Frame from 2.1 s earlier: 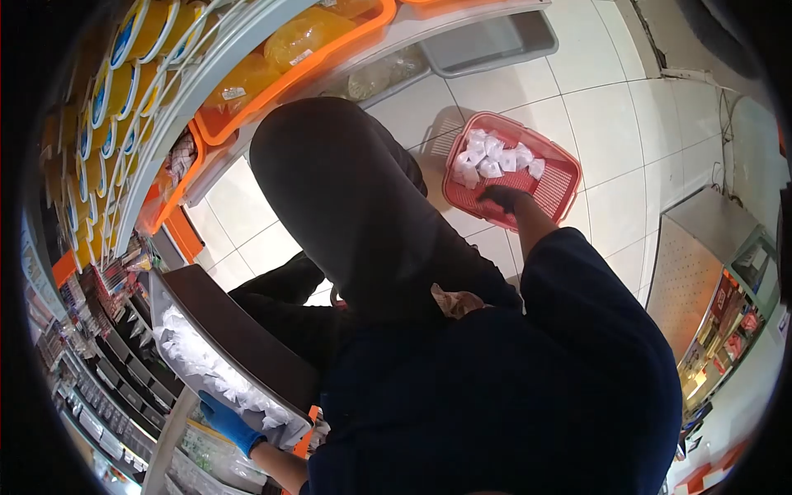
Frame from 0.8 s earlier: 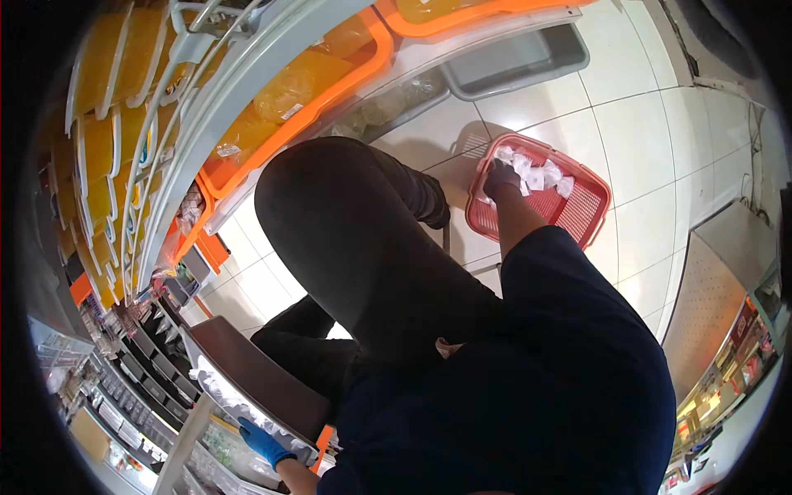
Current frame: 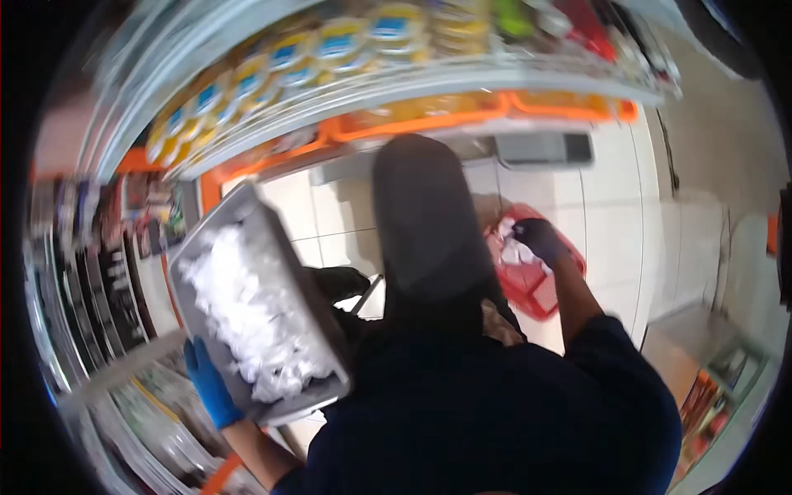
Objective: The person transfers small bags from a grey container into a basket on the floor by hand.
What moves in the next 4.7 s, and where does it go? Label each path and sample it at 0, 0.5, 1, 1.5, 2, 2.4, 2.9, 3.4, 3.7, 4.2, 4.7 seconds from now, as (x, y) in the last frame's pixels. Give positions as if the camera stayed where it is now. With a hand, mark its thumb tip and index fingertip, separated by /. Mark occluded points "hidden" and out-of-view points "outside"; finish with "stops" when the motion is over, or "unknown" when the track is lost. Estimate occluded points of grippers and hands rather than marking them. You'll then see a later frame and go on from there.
grey plastic container: (256, 304) (254, 324) (240, 342) (240, 342) (240, 342) (240, 342) (253, 332) (231, 354) (237, 345) (235, 342) (233, 354)
red plastic basket: (535, 260) (535, 260) (535, 260) (535, 260) (535, 260) (535, 260) (535, 260) (529, 255) (540, 234) (500, 245) (500, 245)
small white bag: (509, 230) (262, 262) (198, 369) (178, 356) (201, 279) (185, 291) hidden hidden hidden hidden hidden
left hand: (199, 343)/(192, 338) (203, 348)/(187, 335) (220, 388)/(191, 360) (205, 390)/(181, 387) (186, 375)/(171, 376) (189, 374)/(171, 371) (209, 367)/(203, 363) (206, 389)/(199, 384) (194, 371)/(193, 374) (193, 367)/(190, 367) (200, 379)/(198, 383)
right hand: (514, 238)/(513, 233) (289, 267)/(270, 258) (191, 357)/(174, 357) (189, 362)/(185, 342) (198, 273)/(195, 269) (178, 281)/(166, 265) (432, 201)/(452, 175) (470, 227)/(489, 225) (495, 262)/(494, 261) (490, 260)/(492, 252) (468, 230)/(470, 224)

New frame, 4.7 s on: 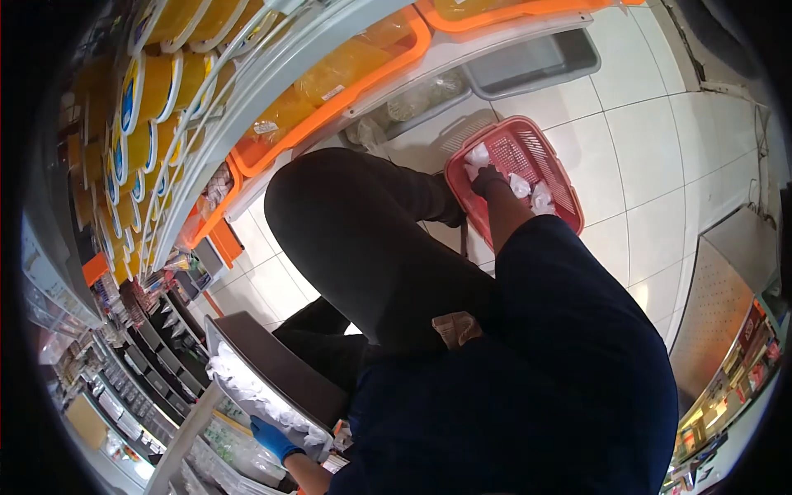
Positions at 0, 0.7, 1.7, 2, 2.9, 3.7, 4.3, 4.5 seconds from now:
grey plastic container: (272, 384) (275, 377) (281, 348) (282, 352) (281, 354) (277, 366) (272, 363) (272, 360)
red plastic basket: (514, 184) (514, 184) (514, 184) (514, 184) (514, 184) (514, 184) (528, 183) (561, 182)
small white bag: hidden (494, 185) (200, 406) (221, 391) (210, 348) hidden hidden hidden
left hand: (252, 416)/(254, 416) (251, 414)/(250, 414) (234, 393)/(231, 390) (240, 396)/(236, 393) (239, 395)/(234, 393) (246, 396)/(247, 395) (237, 396)/(239, 398) (236, 392)/(238, 395)
right hand: (473, 178)/(475, 169) (504, 178)/(504, 173) (223, 423)/(209, 411) (219, 392)/(207, 385) (205, 356)/(201, 339) (456, 207)/(471, 181) (452, 166)/(469, 168) (490, 205)/(497, 198)

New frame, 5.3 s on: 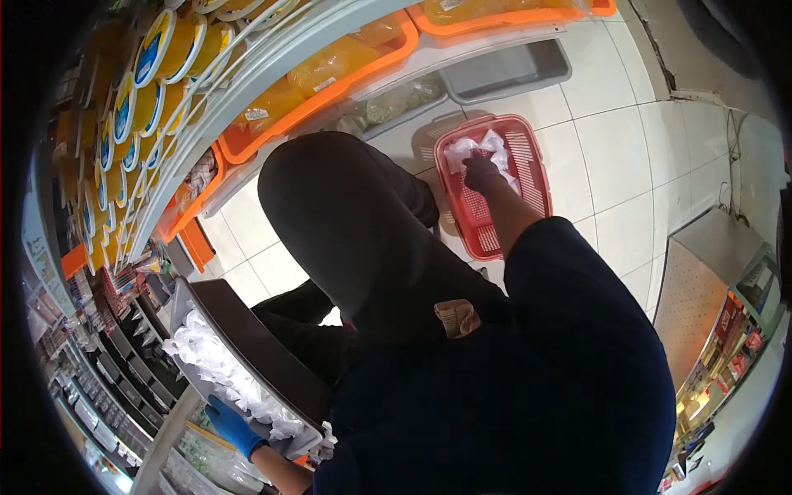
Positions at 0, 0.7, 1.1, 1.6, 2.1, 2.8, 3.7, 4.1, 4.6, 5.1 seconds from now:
grey plastic container: (247, 364) (245, 367) (246, 350) (234, 397) (237, 415) (236, 409) (248, 368) (245, 367) (247, 372) (246, 379)
red plastic basket: (493, 186) (493, 186) (493, 186) hidden hidden hidden (484, 190) (500, 178) (513, 207) (513, 207)
small white bag: hidden hidden (450, 174) (219, 418) (204, 388) hidden hidden hidden hidden hidden
right hand: (466, 173)/(464, 165) (459, 175)/(457, 169) (462, 169)/(466, 159) (223, 418)/(200, 421) (193, 383)/(187, 383) (221, 370)/(216, 378) (429, 184)/(444, 180) (453, 205)/(455, 192) (484, 189)/(483, 181) (475, 180)/(473, 172)

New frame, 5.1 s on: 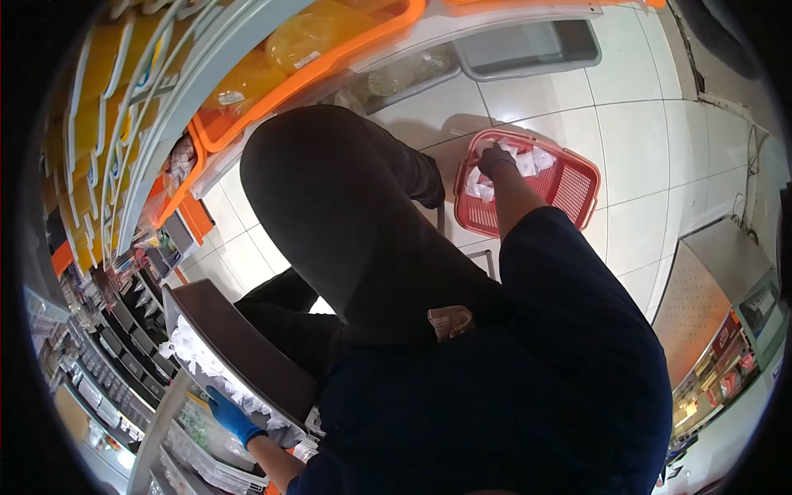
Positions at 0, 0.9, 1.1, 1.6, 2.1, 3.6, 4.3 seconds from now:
grey plastic container: (240, 361) (239, 342) (241, 326) (219, 380) (209, 434) (241, 333) (241, 352)
small white bag: hidden (498, 175) (487, 196) (201, 421) (201, 431) hidden hidden
left hand: (208, 387)/(215, 391) (195, 378)/(197, 374) (196, 367)/(191, 363) (194, 380)/(183, 369) (188, 418)/(180, 398) (209, 376)/(207, 368) (207, 380)/(209, 380)
right hand: (485, 160)/(484, 151) (504, 176)/(498, 160) (516, 199)/(509, 187) (208, 431)/(179, 411) (197, 435)/(200, 431) (301, 225)/(284, 177) (465, 203)/(470, 189)

